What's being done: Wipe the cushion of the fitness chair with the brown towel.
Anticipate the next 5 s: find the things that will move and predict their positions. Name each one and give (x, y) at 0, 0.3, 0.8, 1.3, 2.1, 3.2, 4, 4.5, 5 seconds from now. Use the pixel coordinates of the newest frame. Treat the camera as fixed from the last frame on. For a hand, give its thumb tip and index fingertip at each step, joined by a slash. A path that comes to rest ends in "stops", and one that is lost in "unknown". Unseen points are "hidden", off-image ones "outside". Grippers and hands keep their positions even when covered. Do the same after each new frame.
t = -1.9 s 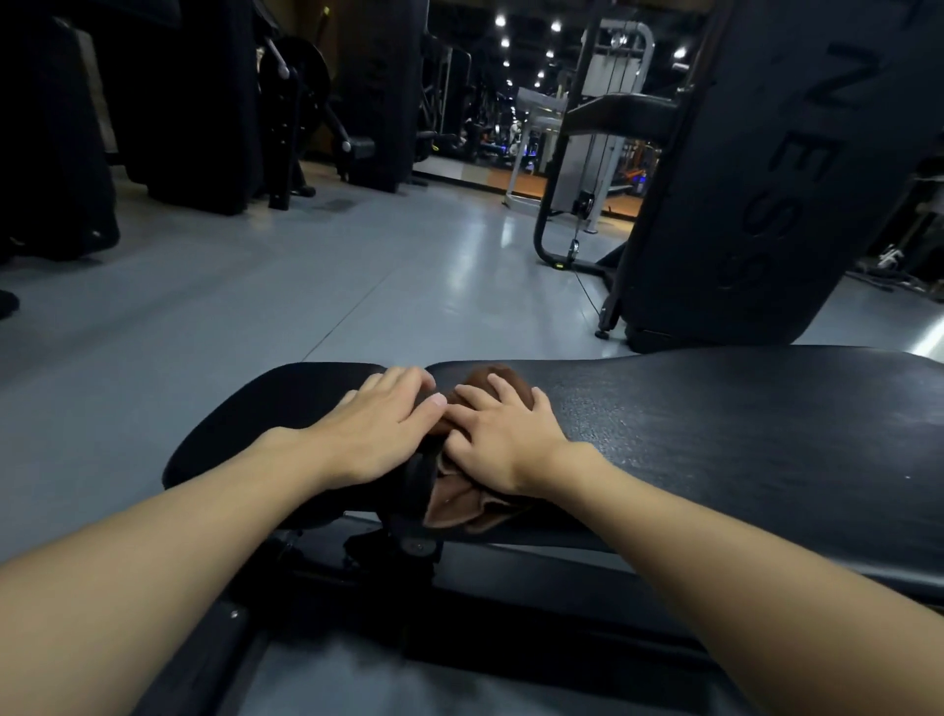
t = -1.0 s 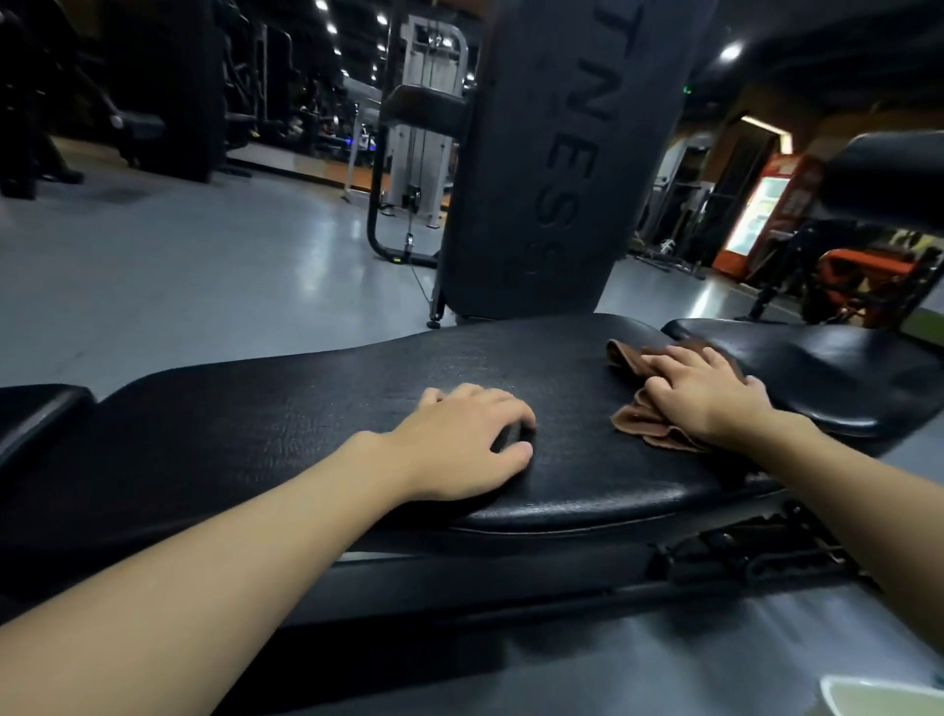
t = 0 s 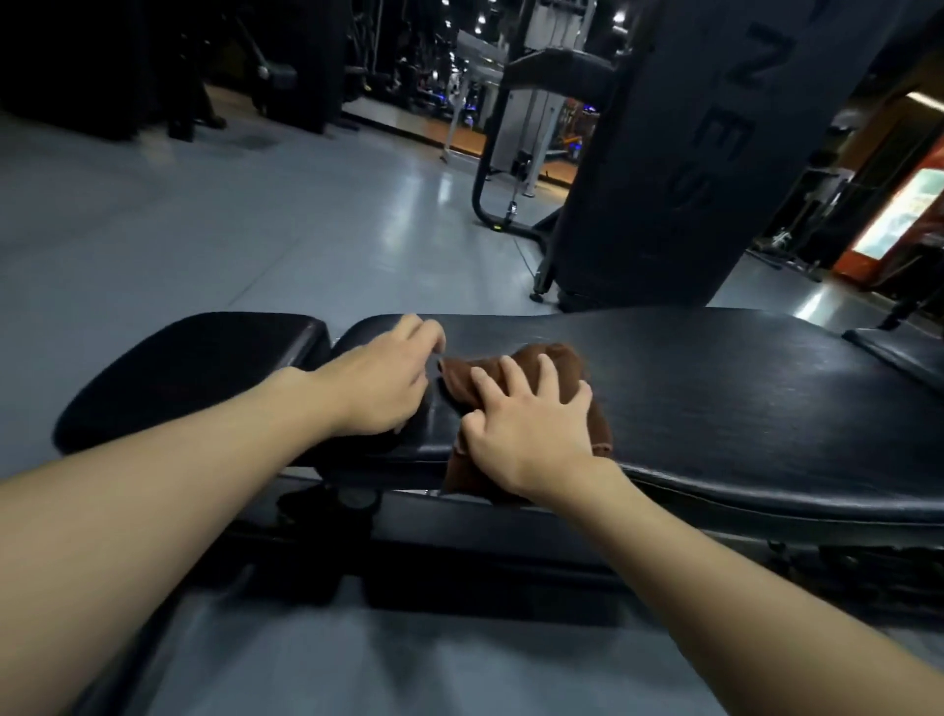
brown towel: (524, 413) (412, 421) (743, 459) (817, 463) (476, 442) (443, 447) (640, 475) (760, 488) (853, 514)
left hand: (424, 364)/(440, 357) (372, 351)/(377, 356) (655, 401)/(649, 408) (712, 391)/(721, 381) (496, 488)/(516, 412) (446, 496)/(499, 403) (562, 402)/(557, 384) (687, 380)/(663, 399) (751, 395)/(732, 405)
right hand: (472, 406)/(476, 362) (325, 435)/(329, 390) (743, 445)/(708, 413) (788, 428)/(760, 405) (573, 386)/(555, 400) (640, 385)/(629, 368) (594, 493)/(586, 401) (718, 521)/(722, 449) (817, 544)/(818, 450)

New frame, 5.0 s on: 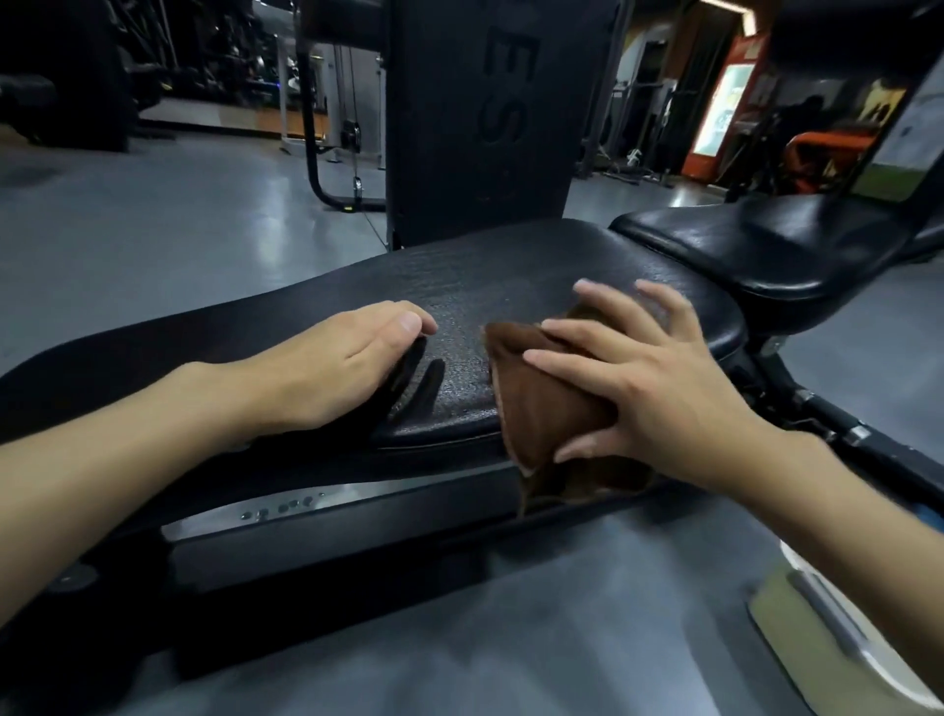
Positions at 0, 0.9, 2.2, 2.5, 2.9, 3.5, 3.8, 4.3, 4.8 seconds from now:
brown towel: (575, 406) (674, 314) (638, 278) (634, 263) (587, 239) (573, 230) (531, 232) (476, 248) (423, 257)
left hand: (414, 313)/(439, 329) (510, 324)/(517, 335) (540, 318)/(548, 241) (534, 278)/(533, 224) (515, 297)/(518, 228) (519, 289)/(504, 227) (496, 249)/(445, 225) (398, 268)/(352, 246) (366, 283)/(324, 259)
right hand: (550, 449)/(536, 350) (646, 321)/(710, 285) (606, 264)/(630, 268) (624, 271)/(642, 258) (557, 231)/(579, 230) (547, 205)/(572, 233) (523, 213)/(520, 223) (460, 223)/(468, 244) (396, 237)/(411, 255)

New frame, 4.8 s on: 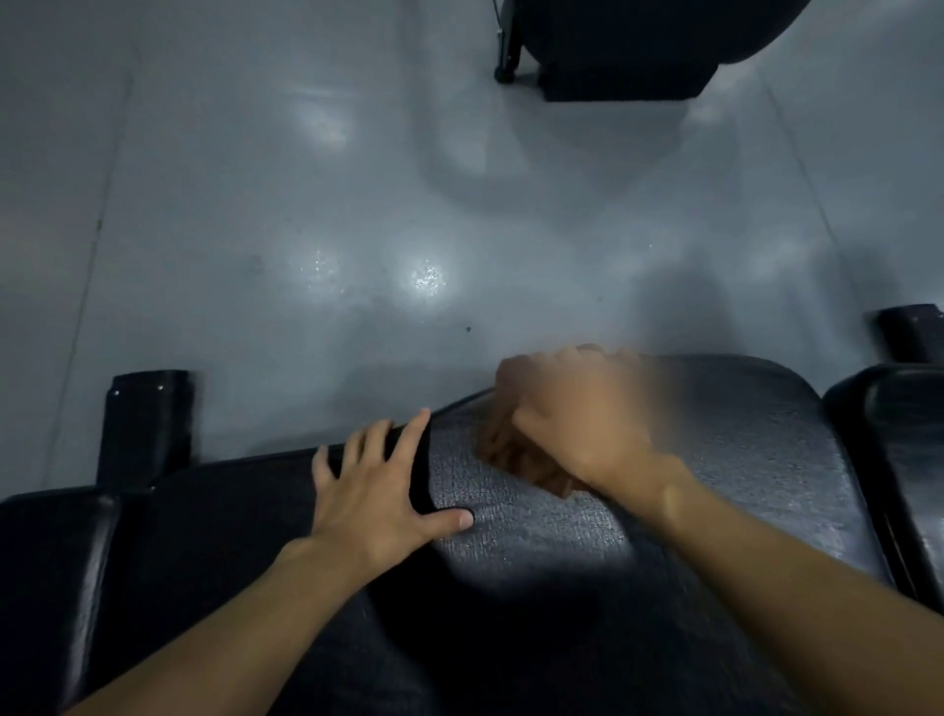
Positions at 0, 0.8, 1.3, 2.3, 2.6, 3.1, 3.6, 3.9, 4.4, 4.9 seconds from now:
brown towel: (549, 421) (473, 428) (379, 472) (218, 510) (130, 629) outside outside outside (56, 583) (17, 657)
left hand: (472, 511)/(421, 398) (305, 564)/(258, 454) (235, 600)/(185, 489) (168, 640)/(119, 535) (108, 660)/(90, 568) (58, 646)/(86, 582) (51, 657)/(78, 602) outside/(22, 609) outside outside
right hand: (518, 397)/(532, 373) (427, 431)/(447, 409) (344, 452)/(377, 433) (153, 500)/(178, 464) (68, 638)/(117, 606) outside/(108, 688) outside outside (10, 620)/(35, 555) outside/(29, 614)

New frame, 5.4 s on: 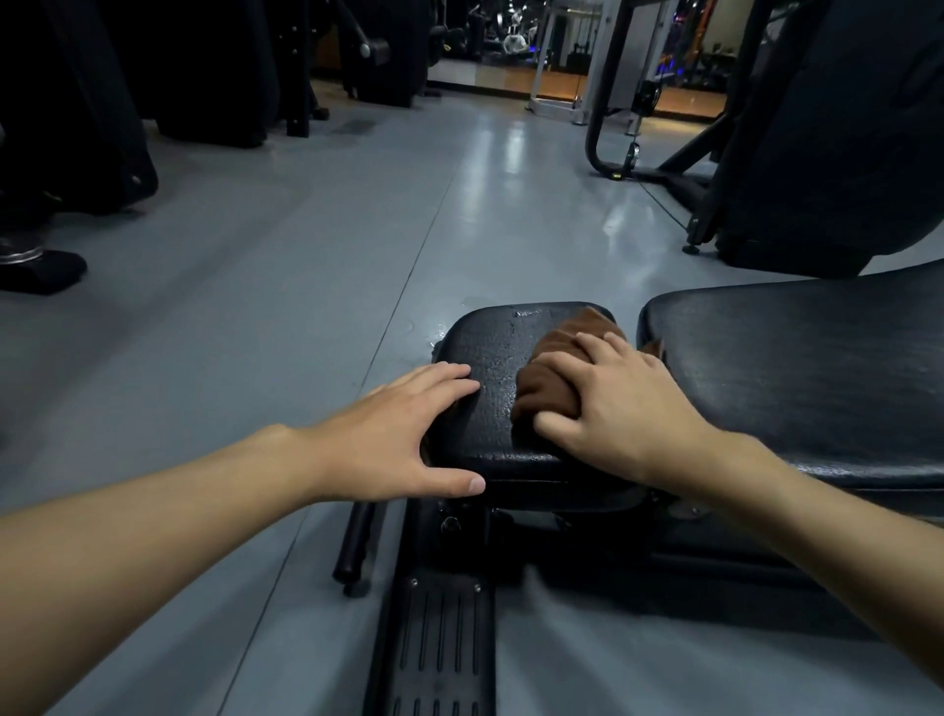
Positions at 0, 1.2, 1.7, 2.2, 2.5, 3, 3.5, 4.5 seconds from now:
brown towel: (572, 369) (535, 338) (506, 382) (486, 324) (569, 311) (557, 342) (555, 404) (576, 377)
left hand: (485, 484)/(485, 372) (485, 485)/(437, 344) (484, 487)/(420, 341) (488, 485)/(431, 353) (486, 485)/(441, 368) (490, 489)/(414, 350) (486, 488)/(447, 354) (521, 495)/(504, 368)
right hand: (534, 415)/(530, 362) (467, 372)/(474, 336) (459, 445)/(448, 387) (437, 341)/(451, 324) (550, 330)/(556, 310) (526, 379)/(521, 336) (523, 475)/(519, 405) (541, 402)/(582, 365)

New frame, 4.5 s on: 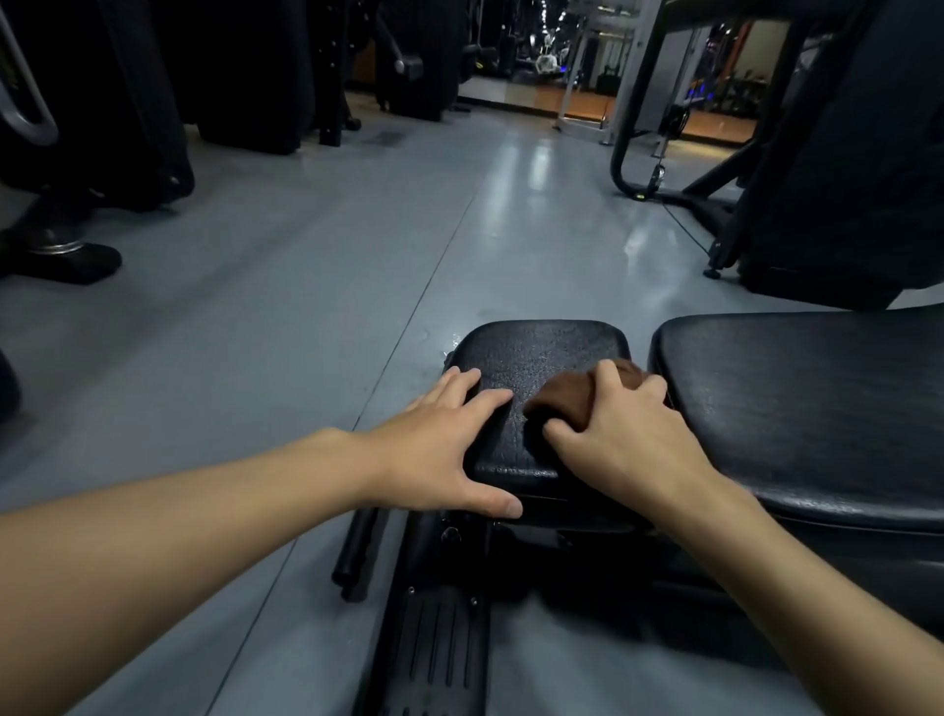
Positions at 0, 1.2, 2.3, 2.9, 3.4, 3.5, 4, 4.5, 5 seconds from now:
brown towel: (583, 396) (570, 338) (595, 341) (502, 345) (480, 397) (472, 386) (489, 448) (532, 446) (540, 442)
left hand: (520, 510)/(512, 382) (585, 274)/(578, 273) (627, 312)/(604, 326) (517, 308)/(499, 320) (493, 356)/(471, 377) (496, 350)/(489, 378) (528, 489)/(485, 394) (576, 525)/(586, 419) (571, 539)/(592, 420)
right hand: (546, 418)/(590, 384) (555, 363)/(596, 302) (580, 371)/(638, 321) (579, 363)/(619, 330) (587, 388)/(611, 347) (586, 387)/(605, 346) (591, 386)/(601, 350) (644, 389)/(598, 358) (668, 388)/(608, 362)

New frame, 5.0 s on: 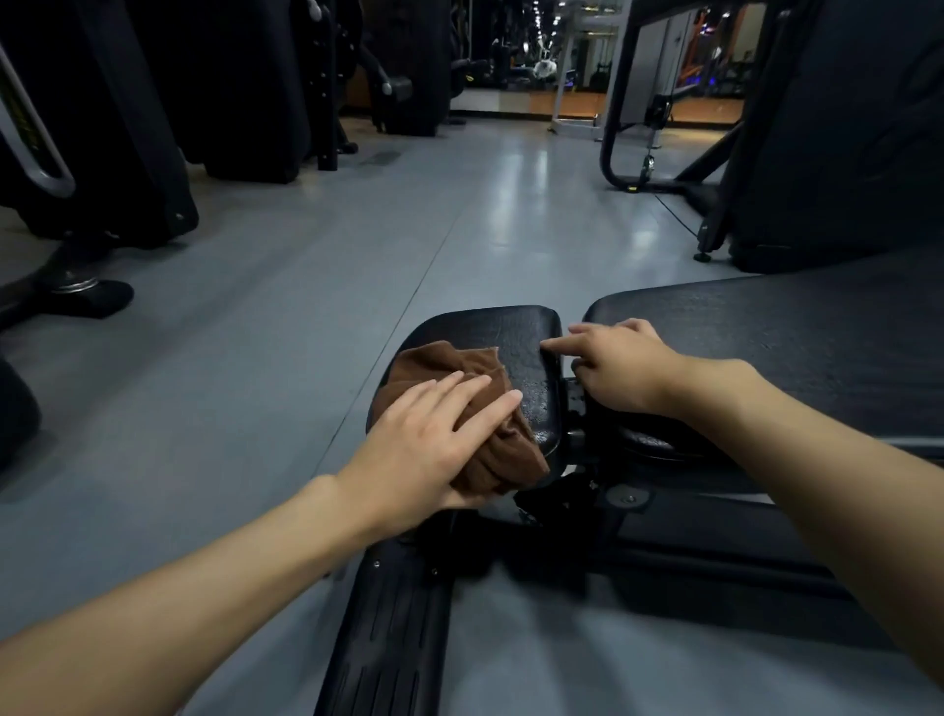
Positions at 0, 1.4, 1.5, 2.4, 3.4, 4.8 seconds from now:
brown towel: (460, 413) (546, 421) (547, 407) (478, 359) (463, 363) hidden
left hand: (493, 498)/(506, 390) (581, 439)/(575, 436) (571, 394)/(594, 400) (450, 358)/(426, 320) (487, 334)/(487, 340) unknown
right hand: (586, 358)/(534, 340) (636, 340)/(595, 324) (621, 335)/(587, 324) (446, 379)/(448, 343) (465, 350)/(475, 319) unknown

